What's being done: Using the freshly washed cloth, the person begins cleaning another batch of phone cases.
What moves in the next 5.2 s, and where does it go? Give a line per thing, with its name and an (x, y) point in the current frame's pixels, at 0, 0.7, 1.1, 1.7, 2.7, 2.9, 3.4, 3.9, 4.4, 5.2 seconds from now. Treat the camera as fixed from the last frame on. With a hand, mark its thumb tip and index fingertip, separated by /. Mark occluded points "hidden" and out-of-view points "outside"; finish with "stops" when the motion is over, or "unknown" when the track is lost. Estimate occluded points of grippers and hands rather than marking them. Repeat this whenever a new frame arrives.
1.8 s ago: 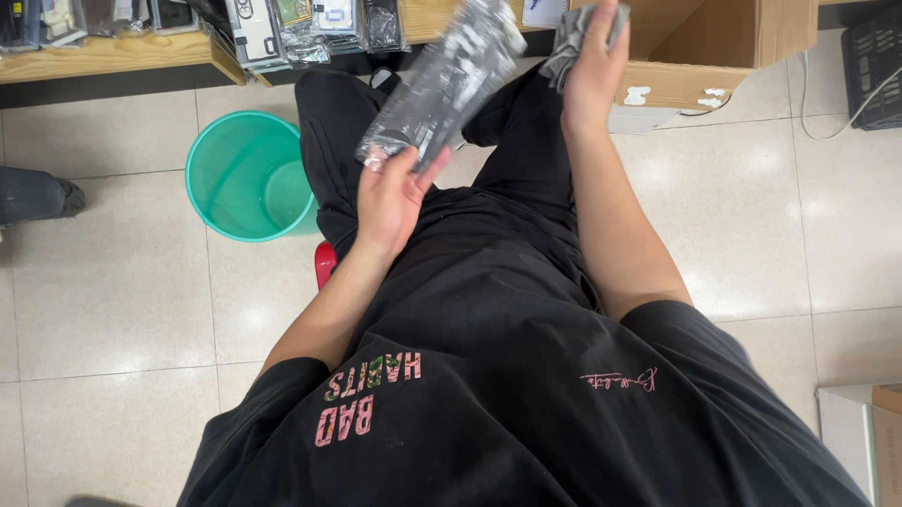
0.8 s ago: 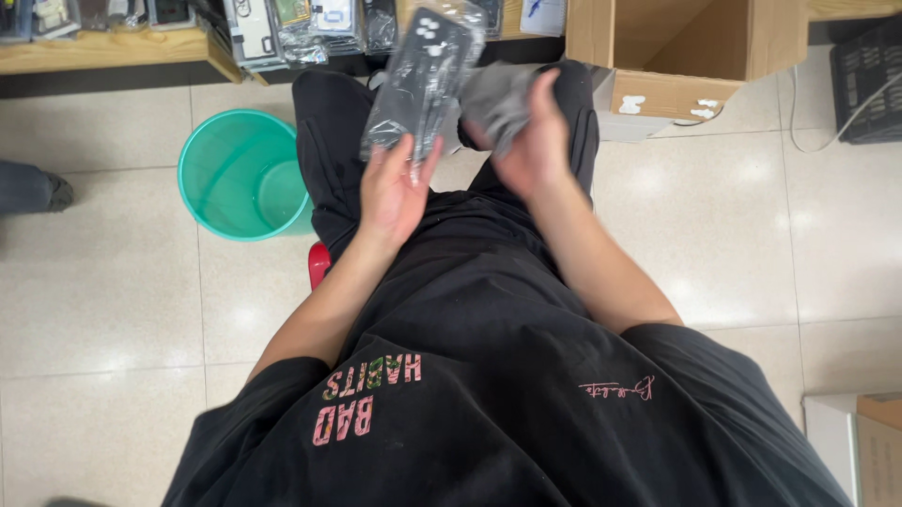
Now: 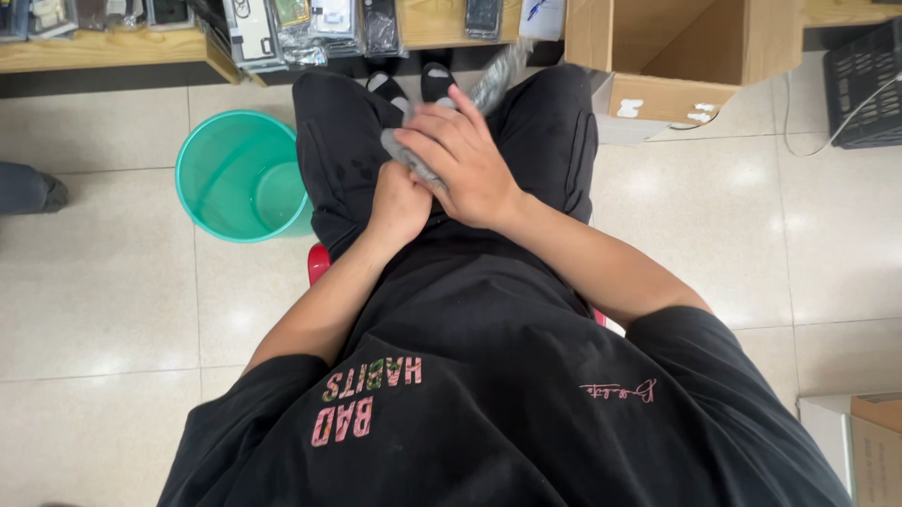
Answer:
gray cleaning cloth: (411, 155) (478, 137) (492, 129) (411, 124) (411, 157) (417, 114) (501, 7) outside outside outside
black phone case with white insert in plastic sleeve: (472, 101) (439, 79) (451, 93) (427, 77) (423, 93) (431, 80) (441, 42) (463, 33) outside outside
left hand: (429, 176)/(439, 182) (413, 150)/(404, 123) (398, 153)/(378, 132) (350, 114)/(398, 69) (401, 132)/(389, 95) (403, 133)/(400, 94) (411, 80)/(406, 44) (449, 58)/(449, 36) (493, 17)/outside outside
right hand: (417, 170)/(399, 136) (518, 108)/(479, 96) (499, 101)/(498, 113) (407, 187)/(405, 107) (416, 205)/(395, 135) (404, 170)/(393, 98) outside/(511, 7) outside outside outside

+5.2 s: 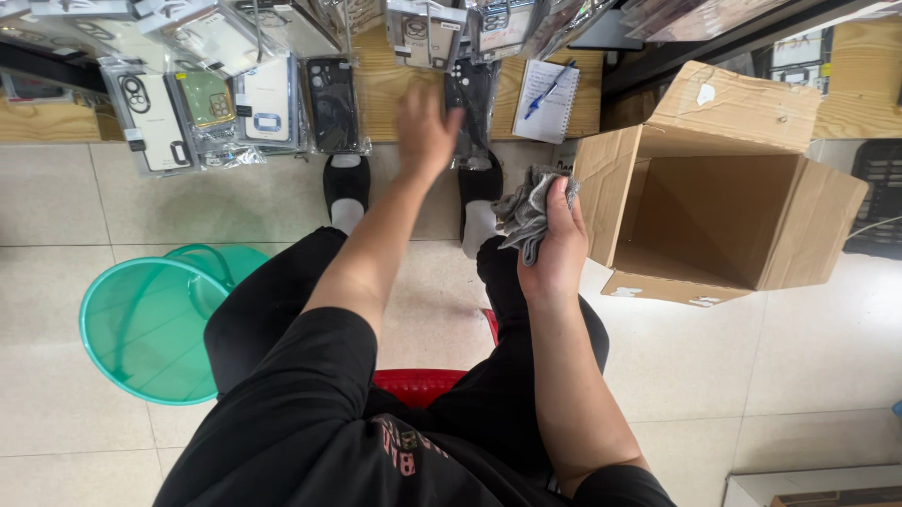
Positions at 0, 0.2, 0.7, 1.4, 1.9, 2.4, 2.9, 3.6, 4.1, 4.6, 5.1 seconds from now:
gray cleaning cloth: (528, 211) (515, 214) (482, 213) (498, 196) (409, 260) (484, 218) (398, 274) (521, 239) (570, 278) (565, 276) (553, 279)
black phone case in clear plastic sleeve: (334, 103) (334, 103) (333, 94) (416, 190) (397, 162) (447, 192) (449, 211) (462, 217) (462, 225) (457, 231) (455, 228)
left hand: (462, 113)/(438, 83) (376, 119)/(335, 99) (370, 140)/(308, 90) (421, 248)/(406, 201) (390, 218)/(414, 201) (421, 247)/(435, 211) (343, 252)/(432, 228) (448, 280)/(454, 222) (438, 273)/(451, 218) (448, 269)/(457, 229) (444, 264)/(455, 226)
right hand: (564, 189)/(551, 177) (551, 192)/(539, 181) (516, 186)/(510, 175) (542, 186)/(518, 158) (403, 281)/(408, 237) (508, 197)/(480, 193) (376, 298)/(393, 229) (571, 228)/(510, 200) (644, 307)/(587, 242) (630, 284)/(589, 256) (570, 297)/(574, 280)

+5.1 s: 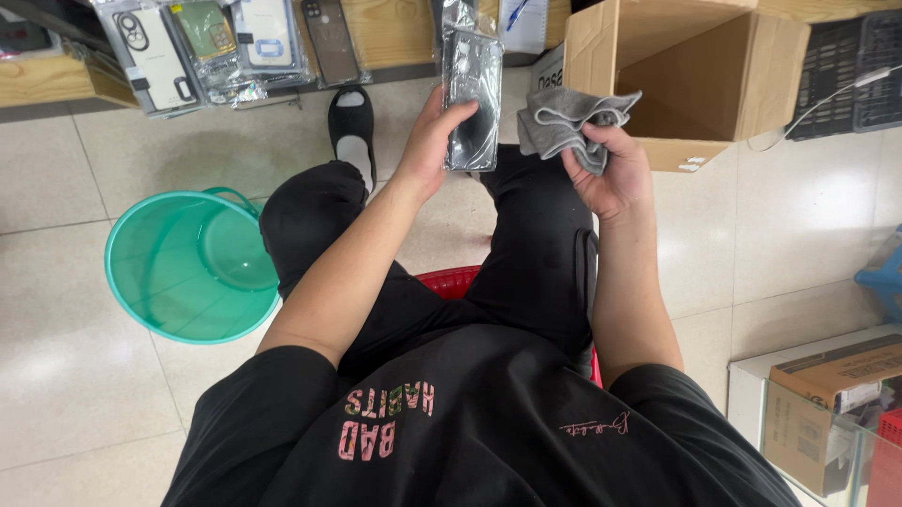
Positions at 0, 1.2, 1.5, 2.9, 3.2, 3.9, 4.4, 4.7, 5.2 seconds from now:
gray cleaning cloth: (568, 125) (584, 196) (581, 194) (542, 109) (609, 119) (570, 169) (661, 175) (559, 221) (543, 231)
black phone case in clear plastic sleeve: (472, 99) (473, 108) (475, 110) (525, 148) (520, 130) (542, 208) (541, 200) (549, 213) (542, 212)
left hand: (475, 110)/(475, 87) (475, 114)/(474, 94) (478, 115)/(476, 95) (520, 154)/(538, 129) (488, 123)/(536, 128) (550, 227)/(576, 199) (521, 215)/(522, 194) (530, 256)/(522, 222) (522, 261)/(514, 244)
right hand: (587, 135)/(587, 124) (619, 171)/(593, 162) (628, 185)/(603, 167) (561, 71)/(557, 48) (645, 122)/(644, 83) (585, 137)/(563, 147) (717, 176)/(672, 141) (566, 242)/(560, 191) (551, 254)/(576, 218)

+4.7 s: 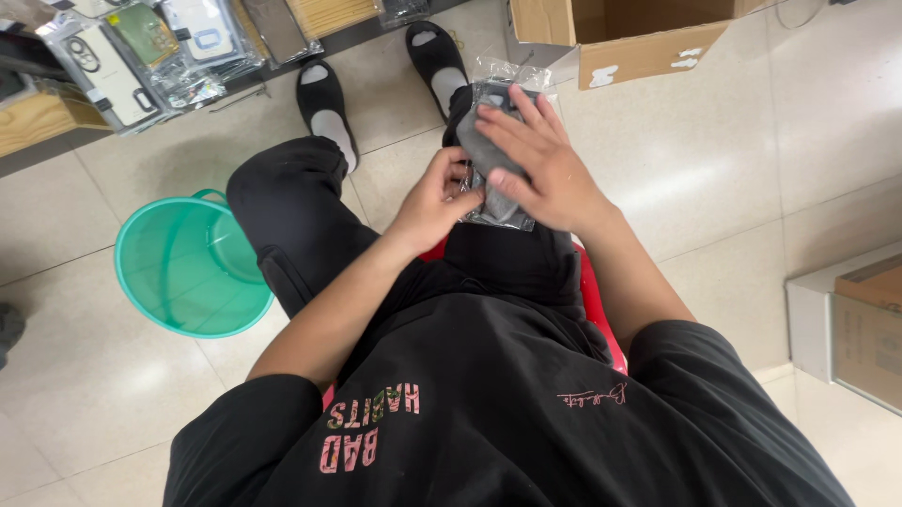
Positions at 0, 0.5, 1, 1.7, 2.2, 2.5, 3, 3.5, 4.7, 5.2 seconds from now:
gray cleaning cloth: (493, 152) (490, 168) (502, 171) (508, 180) (509, 188) (521, 196) (536, 185) (563, 121) (522, 174) (521, 174)
left hand: (485, 198)/(476, 164) (480, 205)/(472, 189) (471, 150)/(457, 127) (495, 150)/(505, 119) (502, 154)/(502, 145) (503, 176)/(509, 165) (519, 182)/(527, 158) (524, 132)/(530, 111) (486, 158)/(474, 134) (496, 169)/(482, 145)
right hand: (502, 174)/(490, 119) (503, 191)/(525, 146) (526, 190)/(542, 155) (537, 232)/(544, 224) (540, 229)/(547, 223) (545, 232)/(554, 225) (528, 230)/(578, 143) (547, 151)/(583, 128) (558, 191)/(583, 152) (563, 182)/(572, 163)

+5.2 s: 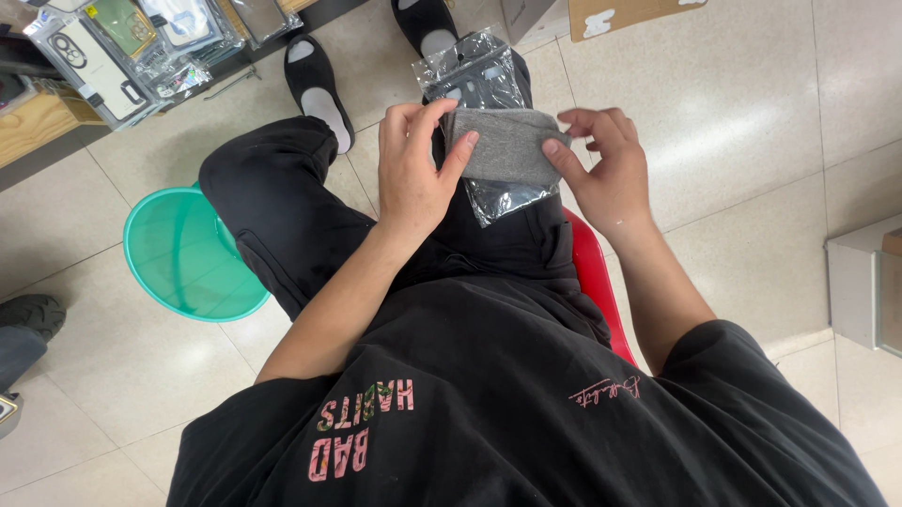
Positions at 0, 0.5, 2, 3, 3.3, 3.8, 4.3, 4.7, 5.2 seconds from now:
gray cleaning cloth: (505, 145) (498, 139) (476, 150) (588, 36) (460, 102) (481, 56) (503, 47) (460, 149) (509, 50)
black phone case in clear plastic sleeve: (488, 124) (488, 124) (471, 158) (462, 119) (471, 119) (464, 121) (469, 117) (495, 106) (483, 123)
left hand: (475, 142)/(459, 116) (447, 123)/(443, 125) (437, 151)/(430, 131) (438, 170)/(441, 127) (451, 158)/(461, 136) (463, 169)/(468, 139) (471, 178)/(474, 155) (482, 179)/(498, 154) (481, 181)/(498, 162)
right hand: (552, 150)/(561, 128) (545, 115)/(549, 112) (479, 187)/(454, 143) (613, 25)/outside (463, 198)/(460, 126) (475, 134)/(459, 70) (490, 106)/(491, 41) (457, 232)/(448, 157) (526, 46)/(512, 20)

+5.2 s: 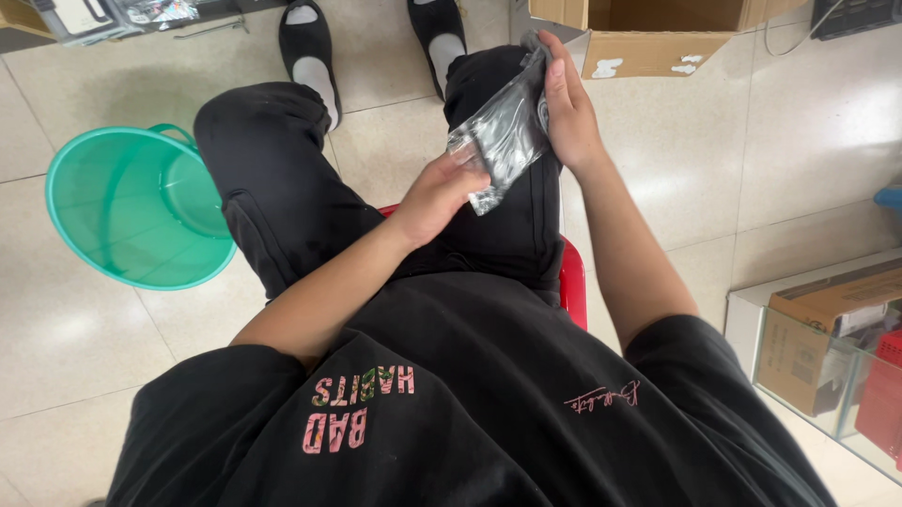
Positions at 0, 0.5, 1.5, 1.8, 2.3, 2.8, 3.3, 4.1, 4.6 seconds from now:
gray cleaning cloth: (540, 70) (569, 56) (524, 56) (556, 49) (520, 144) (526, 34) (649, 85) (480, 131) (585, 201)
black phone case in clear plastic sleeve: (505, 131) (539, 144) (504, 147) (504, 149) (488, 115) (488, 117) (527, 140) (548, 130) (515, 156)
left hand: (490, 186)/(506, 172) (512, 168)/(518, 172) (488, 176)/(474, 179) (484, 169)/(469, 177) (487, 155)/(466, 153) (492, 147)/(465, 154) (506, 181)/(492, 126) (496, 191)/(492, 161) (465, 163)/(474, 131)
right hand: (561, 70)/(545, 43) (614, 28)/(582, 32) (520, 88)/(532, 46) (593, 30)/(575, 55) (464, 217)/(491, 153) (521, 5)/(490, 30) (701, 104)/(668, 47) (516, 178)/(478, 135) (581, 205)/(577, 181)

